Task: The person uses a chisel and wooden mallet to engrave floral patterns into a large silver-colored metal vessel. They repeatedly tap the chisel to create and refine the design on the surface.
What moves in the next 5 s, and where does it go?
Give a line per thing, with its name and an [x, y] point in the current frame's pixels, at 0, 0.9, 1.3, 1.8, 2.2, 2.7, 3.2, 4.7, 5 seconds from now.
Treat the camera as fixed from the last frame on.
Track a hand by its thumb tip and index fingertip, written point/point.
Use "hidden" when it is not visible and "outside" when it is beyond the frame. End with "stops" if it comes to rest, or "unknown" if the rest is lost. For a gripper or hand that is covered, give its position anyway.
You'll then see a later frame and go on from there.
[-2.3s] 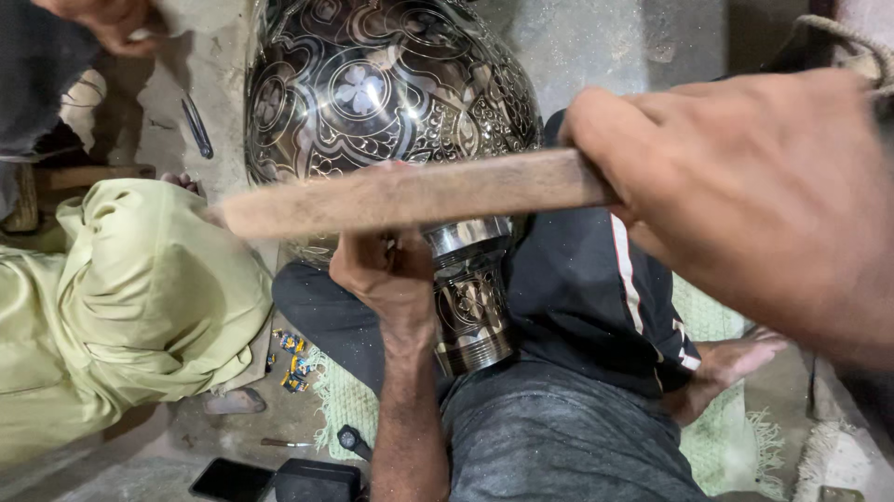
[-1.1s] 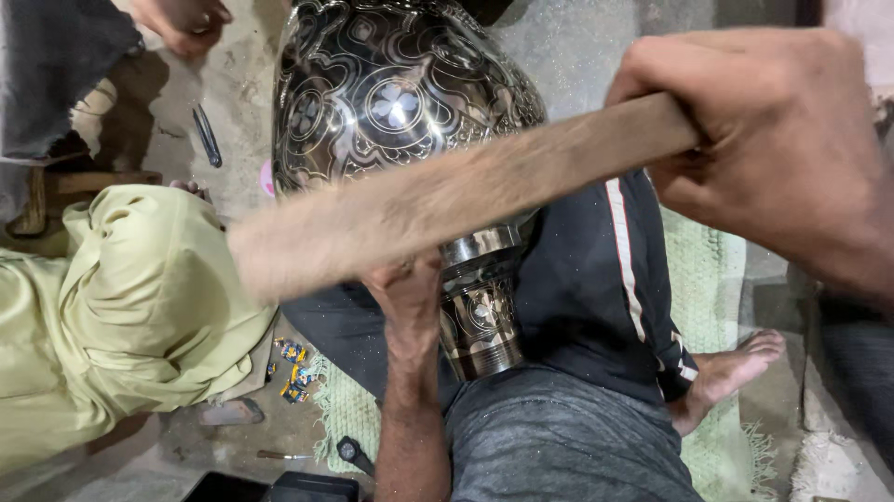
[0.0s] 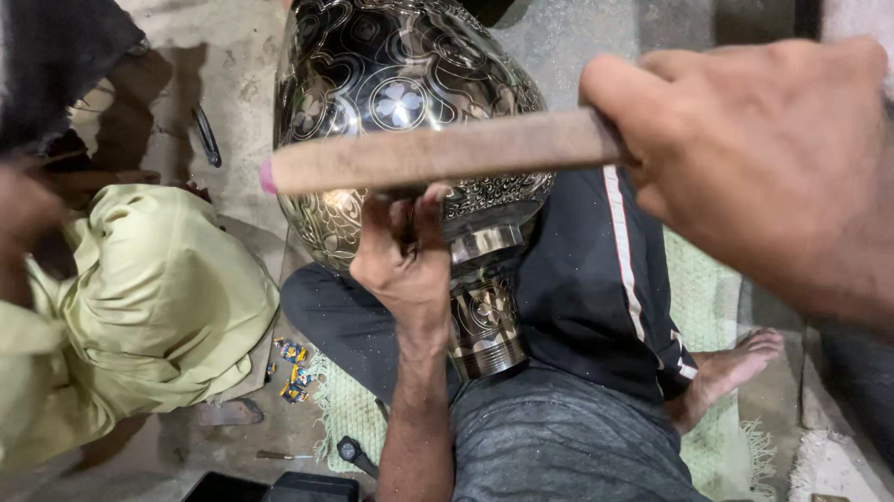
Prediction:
flat wooden mallet stick: [454, 152] [478, 177] [473, 176] [564, 130] [609, 132] [681, 88] [532, 129] [526, 157] [554, 113]
small dark metal chisel: [404, 216] [421, 238] [414, 236] [323, 157] [422, 137] [431, 136] [442, 157] [450, 176] [461, 168]
left hand: [426, 197]/[409, 186] [427, 203]/[430, 201] [428, 200]/[425, 210] [373, 169]/[341, 150] [439, 157]/[421, 107] [424, 167]/[427, 109] [452, 179]/[442, 136] [437, 172]/[448, 140] [445, 188]/[451, 145]
right hand: [645, 159]/[651, 123] [635, 163]/[653, 141] [631, 175]/[645, 145] [629, 223]/[641, 156] [659, 230]/[675, 159] [667, 188]/[685, 129] [646, 204]/[640, 152] [656, 225]/[679, 211] [634, 226]/[663, 185]

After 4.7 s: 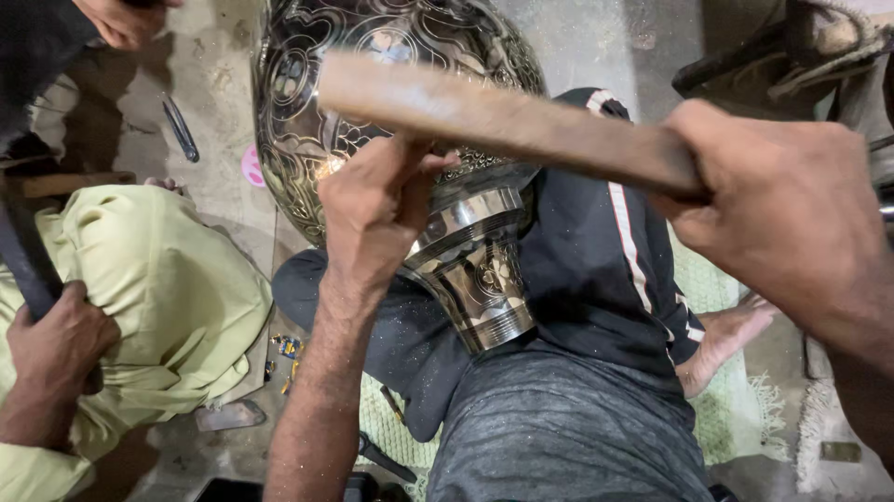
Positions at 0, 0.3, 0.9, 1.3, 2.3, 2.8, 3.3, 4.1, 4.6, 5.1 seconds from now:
flat wooden mallet stick: [517, 125] [545, 73] [514, 104] [516, 110] [519, 144] [556, 114] [759, 107] [581, 160] [645, 150] [586, 167]
small dark metal chisel: [439, 151] [450, 142] [457, 149] [464, 151] [460, 158] [458, 161] [502, 156] [493, 165] [502, 169] [222, 190]
large engraved metal vessel: [412, 128] [412, 128] [412, 128] [412, 128] [412, 128] [412, 128] [412, 128] [412, 128] [412, 128] [424, 147]
left hand: [425, 149]/[434, 111] [434, 165]/[438, 116] [429, 171]/[452, 129] [422, 177]/[454, 118] [427, 188]/[459, 154] [450, 183]/[466, 140] [469, 187]/[492, 139] [476, 184]/[499, 136] [472, 193]/[494, 143] [269, 195]/[229, 172]
right hand: [659, 185]/[683, 168] [638, 186]/[666, 140] [625, 202]/[643, 179] [614, 215]/[638, 180] [652, 189]/[632, 147] [619, 189]/[643, 163] [632, 222]/[647, 213] [626, 237]/[643, 218] [617, 226]/[640, 231] [617, 233]/[625, 209]

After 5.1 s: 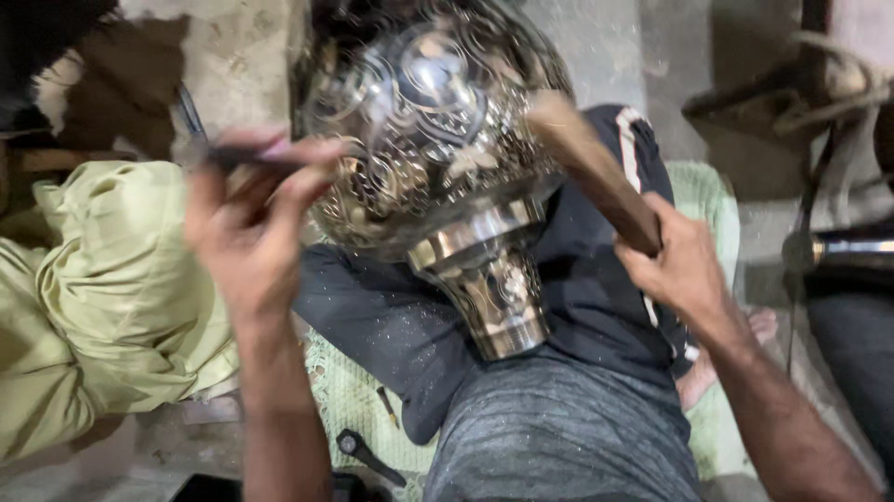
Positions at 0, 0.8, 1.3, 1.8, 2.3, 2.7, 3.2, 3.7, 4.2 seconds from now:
flat wooden mallet stick: [598, 174] [578, 195] [623, 116] [570, 89] [539, 42] [532, 59] [487, 31] outside [472, 5]
small dark metal chisel: [263, 156] [225, 304] [270, 175] [347, 92] [367, 76] [371, 84] [380, 90] [377, 95] [373, 98]
large engraved metal vessel: [444, 139] [417, 137] stops
left hand: [307, 167]/[271, 139] [251, 297]/[218, 294] [299, 185]/[262, 159] [351, 134]/[342, 69] [350, 124]/[358, 43] [352, 124]/[364, 65] [357, 131]/[365, 67] [358, 136]/[366, 82] [354, 133]/[362, 76]
right hand: [621, 239]/[631, 217] [599, 280]/[595, 224] [664, 208]/[670, 182] [621, 168]/[632, 105] [596, 120]/[580, 30] [584, 123]/[568, 50] [549, 92]/[537, 21] [513, 68]/outside [517, 73]/outside

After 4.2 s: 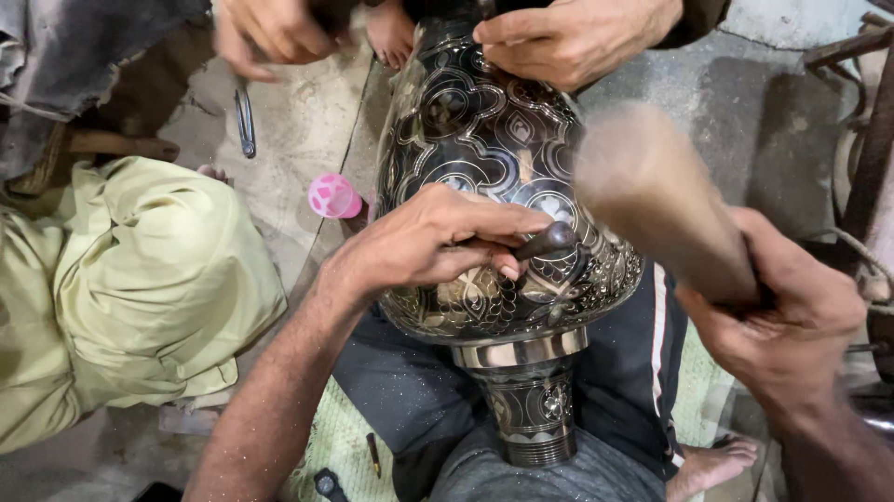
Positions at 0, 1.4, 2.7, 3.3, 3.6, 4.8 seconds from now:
flat wooden mallet stick: [668, 206] [528, 74] [534, 193] [430, 257] [466, 239] [466, 258]
small dark metal chisel: [543, 241] [448, 252] [465, 263] [465, 300] [467, 294] [484, 304]
left hand: [506, 257]/[546, 224] [484, 254]/[461, 238] [493, 262]/[471, 237] [483, 268]/[473, 261] [486, 267]/[478, 258] [501, 272]/[499, 262]
right hand: [682, 272]/[696, 207] [678, 115]/[663, 99] [657, 167]/[653, 142] [623, 182]/[621, 170] [623, 194]/[624, 168] [664, 198]/[663, 182]

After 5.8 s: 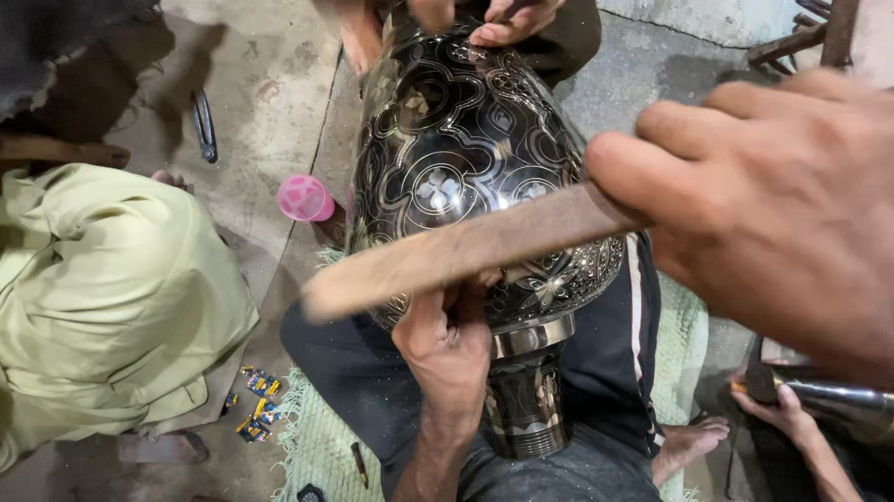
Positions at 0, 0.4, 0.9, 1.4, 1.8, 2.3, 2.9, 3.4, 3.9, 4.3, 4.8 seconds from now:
flat wooden mallet stick: [478, 247] [514, 217] [499, 210] [537, 194] [414, 263] [420, 280] [481, 244] [539, 182] [539, 174] [634, 192] [616, 197]
small dark metal chisel: [454, 304] [448, 278] [409, 269] [472, 266] [457, 308] [454, 316] [460, 300] [464, 266] [373, 250] [495, 222] [521, 233]
left hand: [462, 284]/[464, 271] [472, 282]/[468, 261] [449, 274]/[413, 247] [499, 267]/[471, 240] [486, 281]/[477, 279] [472, 287]/[477, 286] [473, 280]/[477, 283] [484, 267]/[473, 244] [410, 247]/[385, 227] [494, 249]/[499, 197] [495, 260]/[519, 211]
right hand: [636, 194]/[642, 177] [685, 185]/[672, 168] [675, 191]/[668, 173] [698, 201]/[689, 169] [649, 226]/[630, 191] [662, 231]/[656, 197] [664, 221]/[649, 187] [685, 175]/[682, 157] [680, 176]/[686, 163] [672, 292]/[685, 238] [676, 275]/[687, 241]

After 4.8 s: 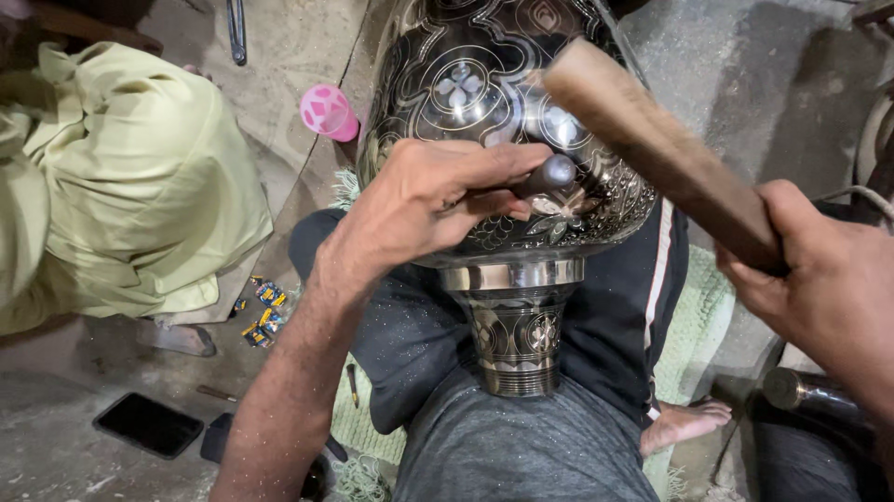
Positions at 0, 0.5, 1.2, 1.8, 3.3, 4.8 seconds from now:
flat wooden mallet stick: [668, 156] [675, 133] [603, 159] [608, 126] [577, 132] [698, 45]
small dark metal chisel: [545, 177] [541, 176] [528, 168] [518, 162] [516, 184] [532, 166]
left hand: [513, 206]/[546, 149] [477, 204]/[545, 144] [492, 205]/[524, 190] [482, 188]/[522, 154] [459, 220]/[517, 178] [489, 193]/[524, 145]
right hand: [720, 254]/[742, 217] [722, 223]/[749, 185] [729, 189]/[736, 158] [738, 190]/[744, 166] [706, 145]/[711, 114] [682, 165]/[692, 122]

